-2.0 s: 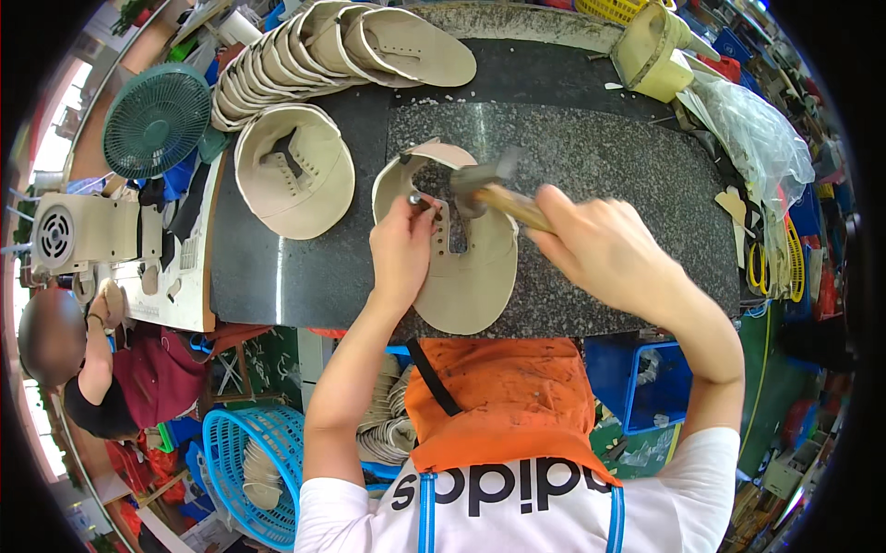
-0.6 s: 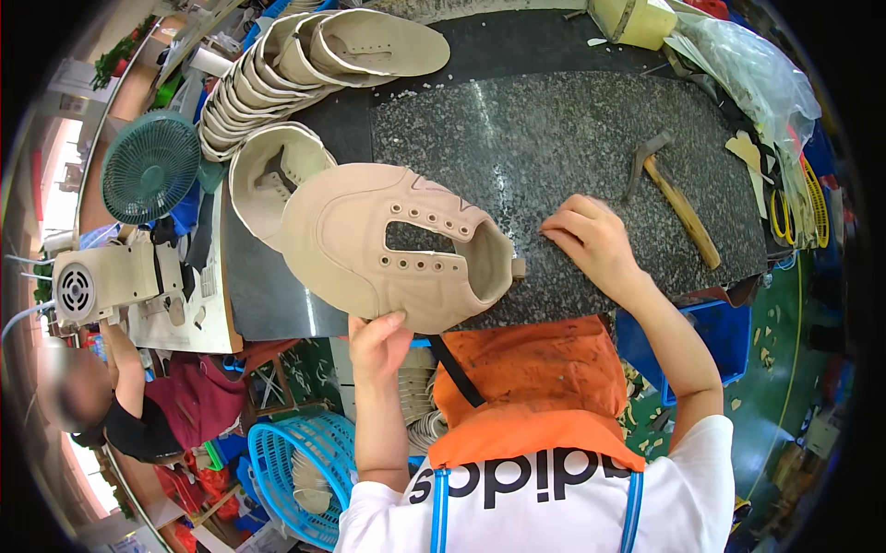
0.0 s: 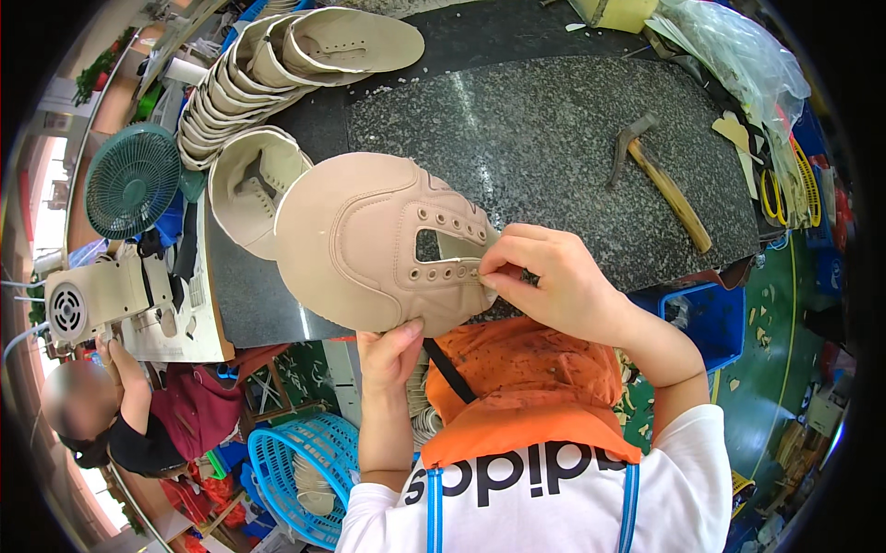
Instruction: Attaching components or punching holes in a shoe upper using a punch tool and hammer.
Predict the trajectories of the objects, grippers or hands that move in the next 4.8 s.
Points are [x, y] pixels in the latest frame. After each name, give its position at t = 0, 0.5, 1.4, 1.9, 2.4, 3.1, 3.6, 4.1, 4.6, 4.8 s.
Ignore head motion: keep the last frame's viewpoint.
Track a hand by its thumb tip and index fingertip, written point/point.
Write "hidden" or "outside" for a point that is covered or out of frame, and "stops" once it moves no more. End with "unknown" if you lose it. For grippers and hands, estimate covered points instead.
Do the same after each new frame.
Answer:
wooden-handled hammer: [660, 181] [660, 181] [660, 181] [641, 161] [305, 160] [379, 99] [469, 180] outside [461, 116] [481, 187]
small metal punch: hidden hidden hidden [368, 173] [390, 184] [397, 174] [397, 173] [418, 175] [411, 182] [407, 178]
beige shoe upper: [385, 246] [377, 253] [410, 220] [415, 219] [415, 218] [416, 217] [425, 217] stops
left hand: [414, 330]/[382, 260] [406, 331]/[391, 257] [352, 271]/[386, 238] [383, 182]/[382, 178] [395, 193]/[390, 182] [403, 183]/[408, 173] [406, 179]/[411, 173] [418, 185]/[423, 176] [419, 193]/[419, 181] [419, 189]/[421, 184]
right hand: [495, 278]/[497, 271] [484, 283]/[466, 244] [598, 185]/[588, 147] [663, 178]/[656, 142] [415, 183]/[411, 145] [457, 135]/[464, 114] [505, 197]/[523, 183] outside [505, 156]/[499, 105] [505, 206]/[529, 188]

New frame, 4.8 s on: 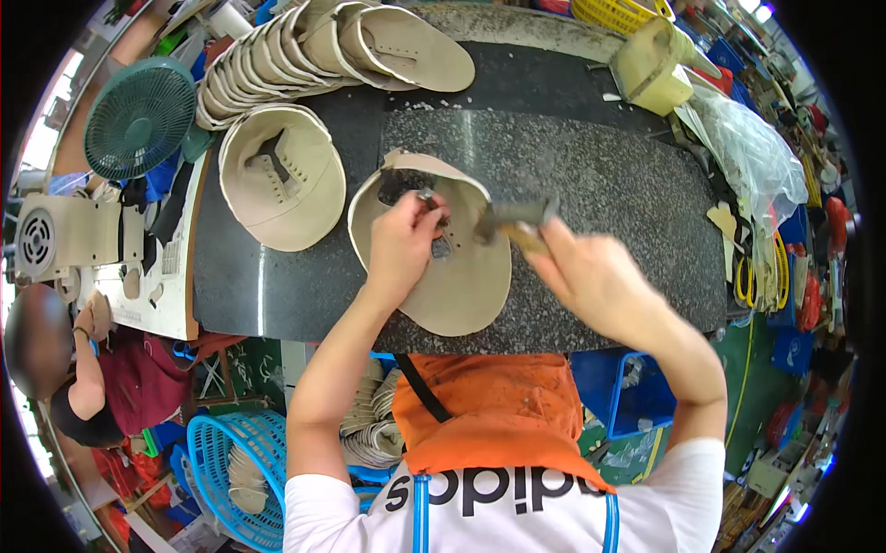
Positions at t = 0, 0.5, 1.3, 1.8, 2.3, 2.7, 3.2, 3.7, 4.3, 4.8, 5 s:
wooden-handled hammer: [525, 234] [524, 243] [595, 223] [618, 216] [619, 241] [642, 253] [642, 253] [642, 253] [642, 253] [642, 253] [633, 239]
small metal punch: [429, 199] [439, 212] [396, 182] hidden hidden hidden hidden hidden [465, 409] [405, 247] [407, 249]
beige shoe upper: [438, 246] [437, 250] [440, 243] [259, 194] [246, 194] stops
beige shoe upper: [413, 48] [413, 48] [413, 48] [413, 48] [413, 48] [417, 51] [454, 88] [575, 155] [567, 143] [456, 278] [454, 271]
nested stack of beige shoe uppers: [282, 58] [282, 58] [282, 58] [282, 58] [282, 58] [296, 59] [375, 19] [519, 51] [472, 52] stops
left hand: [438, 213]/[440, 208] [443, 225]/[445, 219] [400, 185]/[397, 172] [212, 174]/[207, 163] [245, 115]/[241, 117] [242, 116]/[226, 147] [312, 57]/[311, 58] [375, 102]/[384, 100] [463, 405]/[475, 397] [412, 258]/[414, 241] [421, 261]/[423, 246]
right hand: [531, 254]/[555, 241] [534, 270]/[557, 257] [589, 247]/[592, 231] [616, 233]/[615, 227] [619, 259]/[631, 234] [334, 100]/[363, 72] [369, 101]/[379, 40] [537, 130]/[565, 88] [616, 124]/[617, 93] [523, 249]/[532, 207] [637, 263]/[641, 217]

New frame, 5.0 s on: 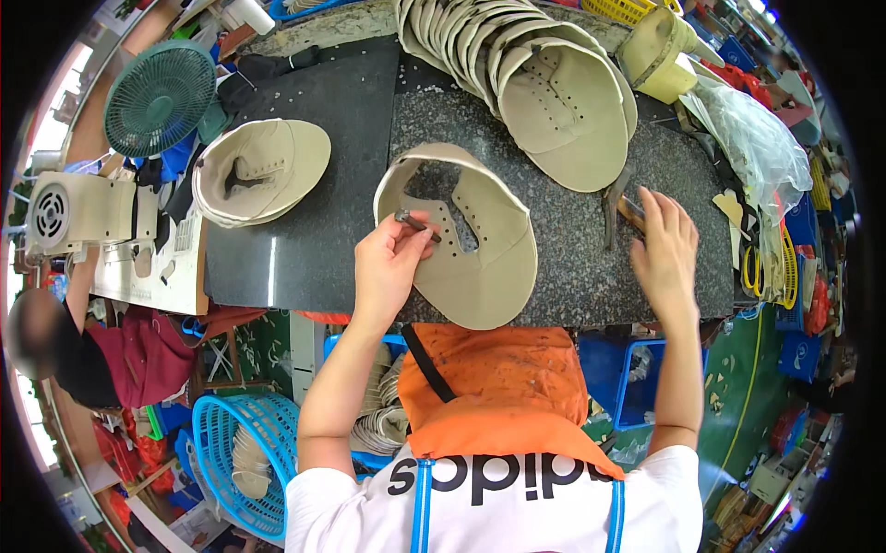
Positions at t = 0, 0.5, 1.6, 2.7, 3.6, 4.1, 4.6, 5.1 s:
wooden-handled hammer: [635, 218] [736, 206] [520, 197] [511, 177] [532, 212] [601, 122] [546, 230] [546, 249]
small metal punch: [414, 223] [448, 237] [420, 202] [426, 186] [445, 177] [452, 195] [458, 198] [459, 206]
left hand: [427, 234]/[429, 220] [443, 252]/[447, 241] [428, 211]/[433, 205] [430, 194]/[433, 190] [450, 187]/[454, 181] [460, 205]/[463, 194] [460, 211]/[465, 201] [463, 218]/[469, 209]
right hand: [640, 241]/[642, 195] [693, 251]/[674, 222] [541, 222]/[566, 208] [529, 204]/[551, 195] [546, 234]/[569, 224] [576, 188]/[596, 183] [560, 252]/[579, 244] [558, 271]/[578, 263]

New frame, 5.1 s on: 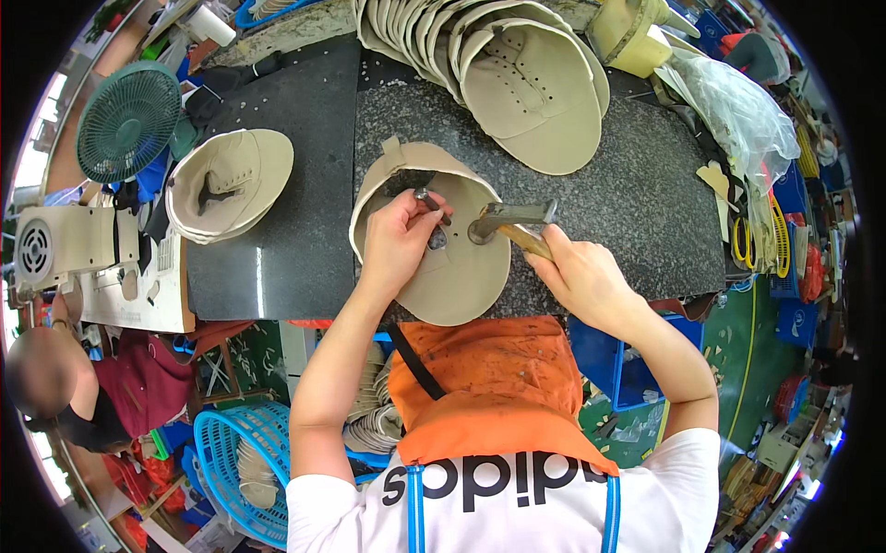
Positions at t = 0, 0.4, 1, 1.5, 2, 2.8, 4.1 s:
wooden-handled hammer: [522, 236] [521, 226] [515, 227] [594, 78] [580, 73] [563, 180] [513, 197]
small metal punch: [429, 200] [419, 199] [448, 220] [392, 208] [331, 197] [416, 243] [399, 208]
beige shoe upper: [438, 235] [429, 235] [432, 234] [282, 205] [228, 187] stops
beige shoe upper: [532, 97] [532, 97] [532, 97] [535, 102] [528, 118] [440, 246] [443, 244]
left hand: [435, 212]/[439, 203] [433, 214]/[437, 206] [440, 229]/[448, 222] [223, 181]/[216, 175] [336, 204]/[336, 196] [427, 253]/[430, 244] [412, 211]/[415, 204]
right hand: [535, 258]/[556, 248] [531, 255]/[552, 241] [570, 239]/[575, 222] [584, 92]/[604, 84] [580, 85]/[592, 73] [561, 220]/[568, 187] [531, 234]/[536, 207]

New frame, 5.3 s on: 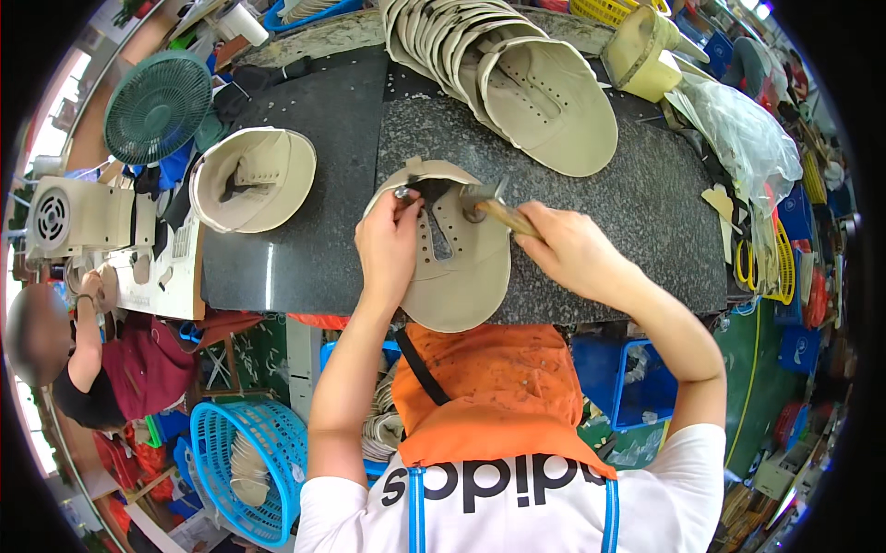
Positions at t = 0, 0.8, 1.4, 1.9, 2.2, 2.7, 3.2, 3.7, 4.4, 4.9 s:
wooden-handled hammer: [505, 214] [504, 224] [520, 187] [517, 250] [523, 236] [528, 253] [532, 262] [530, 240] [624, 109] [531, 225]
small metal punch: [406, 195] [418, 194] [431, 205] [421, 208] [429, 213] [430, 220] [432, 229] [418, 238] [332, 219] [268, 206]
beige shoe upper: [446, 246] [431, 248] [438, 247] [439, 249] [438, 249] [438, 250] [437, 252] [428, 249] [218, 167] [252, 177]
beige shoe upper: [548, 105] [548, 105] [548, 105] [548, 105] [548, 105] [548, 105] [548, 105] [548, 105] [540, 117] [439, 236]
left hand: [411, 204]/[412, 196] [427, 201]/[426, 195] [437, 215]/[439, 207] [427, 216]/[432, 206] [435, 224]/[438, 219] [435, 231]/[439, 221] [437, 237]/[441, 230] [426, 238]/[428, 232] [192, 197]/[194, 203] [305, 209]/[304, 199]
right hand: [519, 236]/[530, 218] [521, 251]/[543, 236] [544, 217]/[568, 212] [530, 275]/[550, 265] [537, 257]/[558, 248] [543, 277]/[564, 267] [540, 286]/[562, 279] [548, 252]/[564, 237] [594, 122]/[610, 122] [504, 246]/[517, 235]

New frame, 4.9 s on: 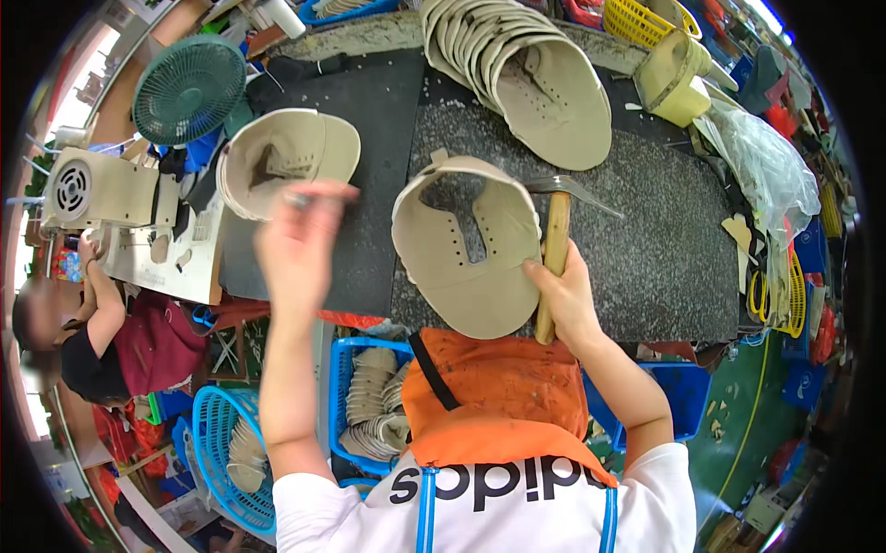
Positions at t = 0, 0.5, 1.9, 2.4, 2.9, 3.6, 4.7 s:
wooden-handled hammer: [556, 242] [664, 221] [742, 138] [594, 144] [559, 193] [526, 229] [561, 222]
small metal punch: [298, 200] [433, 259] [427, 233] [411, 226] [415, 212] [451, 192] [467, 212]
beige shoe upper: [468, 246] [458, 257] [462, 255] [452, 256] [451, 253] [465, 256] [466, 255]
left hand: [335, 207]/[335, 196] [438, 270]/[444, 259] [434, 242]/[438, 234] [426, 231]/[432, 223] [423, 217]/[429, 209] [455, 205]/[458, 199] [468, 224]/[469, 215]
right hand: [528, 260]/[541, 251] [626, 270]/[621, 236] [714, 161]/[674, 137] [576, 210]/[593, 191] [570, 230]/[584, 215] [538, 255]/[557, 247] [570, 249]/[593, 242]

